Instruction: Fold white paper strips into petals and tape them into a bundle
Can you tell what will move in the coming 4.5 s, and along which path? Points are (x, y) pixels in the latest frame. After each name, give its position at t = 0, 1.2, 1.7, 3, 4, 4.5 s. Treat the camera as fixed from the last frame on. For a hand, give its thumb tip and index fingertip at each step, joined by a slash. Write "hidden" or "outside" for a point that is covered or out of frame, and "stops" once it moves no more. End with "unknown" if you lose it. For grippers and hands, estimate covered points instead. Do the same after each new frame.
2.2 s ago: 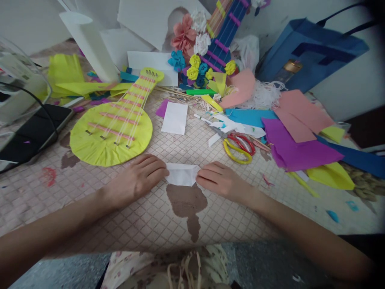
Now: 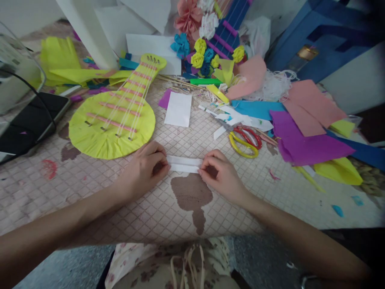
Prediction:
left hand: (167, 165)/(165, 168) (166, 164)/(165, 168) (166, 164)/(172, 166) (167, 164)/(168, 159) (170, 170)/(177, 162) (166, 171)/(178, 166)
right hand: (203, 170)/(205, 173) (203, 170)/(203, 169) (201, 169)/(198, 171) (203, 171)/(202, 167) (203, 175)/(193, 168) (200, 177)/(193, 164)

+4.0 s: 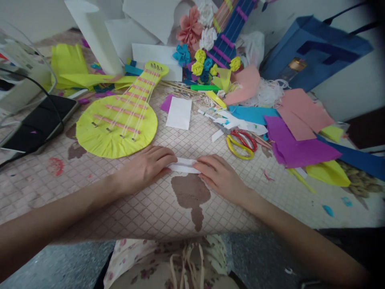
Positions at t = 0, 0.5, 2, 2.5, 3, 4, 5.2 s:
left hand: (171, 169)/(177, 162) (167, 170)/(179, 165) (172, 171)/(180, 169) (172, 162)/(177, 161) (173, 157)/(175, 160) (172, 154)/(172, 156) (170, 159)/(180, 161)
right hand: (202, 174)/(192, 168) (199, 176)/(193, 164) (200, 174)/(192, 173) (202, 167)/(197, 169) (200, 161)/(201, 165) (199, 161)/(203, 163) (199, 163)/(194, 169)

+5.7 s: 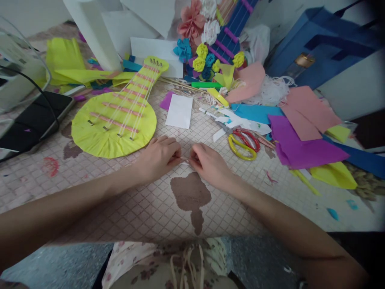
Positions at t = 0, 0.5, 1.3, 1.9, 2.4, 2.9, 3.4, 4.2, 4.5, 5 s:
left hand: (180, 158)/(176, 159) (173, 159)/(177, 161) (174, 159)/(176, 160) (173, 159)/(176, 160) (176, 158)/(177, 158) (175, 158)/(176, 158) (174, 159)/(175, 159) (170, 154)/(167, 159) (170, 154)/(166, 159) (169, 154)/(176, 157)
right hand: (191, 159)/(193, 159) (192, 166)/(186, 166) (213, 177)/(207, 163) (203, 165)/(206, 165) (205, 159)/(206, 163) (205, 160)/(203, 159) (203, 163)/(205, 165) (204, 159)/(205, 163) (203, 159)/(204, 162) (204, 160)/(200, 162)

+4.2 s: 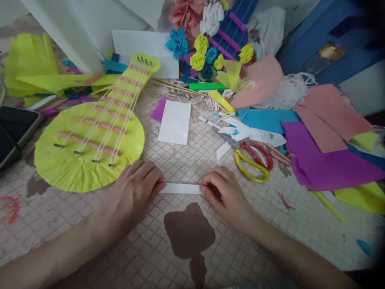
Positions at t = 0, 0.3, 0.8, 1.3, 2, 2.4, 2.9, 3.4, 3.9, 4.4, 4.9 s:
left hand: (163, 183)/(159, 189) (163, 183)/(158, 188) (162, 184)/(170, 186) (167, 186)/(168, 186) (159, 186)/(165, 180) (157, 189)/(159, 188) (162, 190)/(161, 187) (164, 189)/(160, 188) (168, 192)/(161, 196) (162, 189)/(156, 189) (162, 193)/(184, 185)
right hand: (205, 186)/(207, 192) (204, 186)/(206, 190) (206, 187)/(201, 190) (198, 190)/(200, 189) (203, 189)/(203, 186) (207, 190)/(207, 190) (207, 189)/(204, 191) (205, 187)/(204, 190) (204, 185)/(203, 190) (203, 185)/(203, 188) (202, 191)/(192, 187)

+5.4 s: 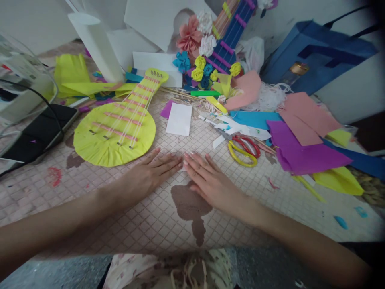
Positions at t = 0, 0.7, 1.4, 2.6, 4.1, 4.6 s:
folded white paper strip: (183, 168) (192, 167) (185, 167) (216, 145) (225, 138) (226, 144)
red and yellow handled scissors: (239, 147) (239, 147) (239, 147) (238, 145) (266, 139) (267, 139)
left hand: (162, 176)/(181, 168) (164, 177)/(189, 174) (159, 177)/(173, 167) (208, 148)/(204, 147) (223, 137)/(222, 135) (224, 143)/(219, 143)
right hand: (194, 184)/(184, 165) (203, 193)/(199, 167) (204, 179)/(197, 169) (238, 146)/(239, 147) (271, 145)/(277, 138) (272, 145)/(278, 138)

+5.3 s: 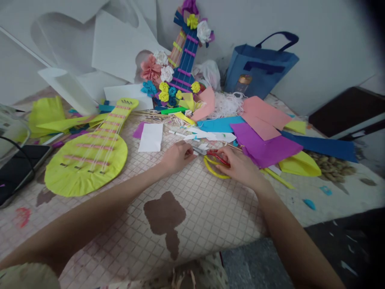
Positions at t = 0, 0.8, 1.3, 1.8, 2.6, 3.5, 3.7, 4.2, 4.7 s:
folded white paper strip: (197, 151) (192, 156) (186, 158) stops
red and yellow handled scissors: (214, 161) (211, 159) (204, 156) (213, 160) stops
white rectangular paper sheet: (151, 137) (151, 137) (151, 137) (151, 137) (158, 180) stops
left hand: (193, 157)/(191, 156) (185, 163)/(188, 161) (143, 153)/(152, 148) (130, 151)/(142, 147) (140, 196)/(146, 196) (148, 195)/(149, 198) (151, 193)/(152, 194) stops
right hand: (219, 165)/(218, 156) (217, 165)/(211, 151) (198, 162)/(194, 158) (159, 147)/(157, 149) (175, 192)/(164, 191) (163, 193)/(166, 195) (163, 192)/(166, 194) stops

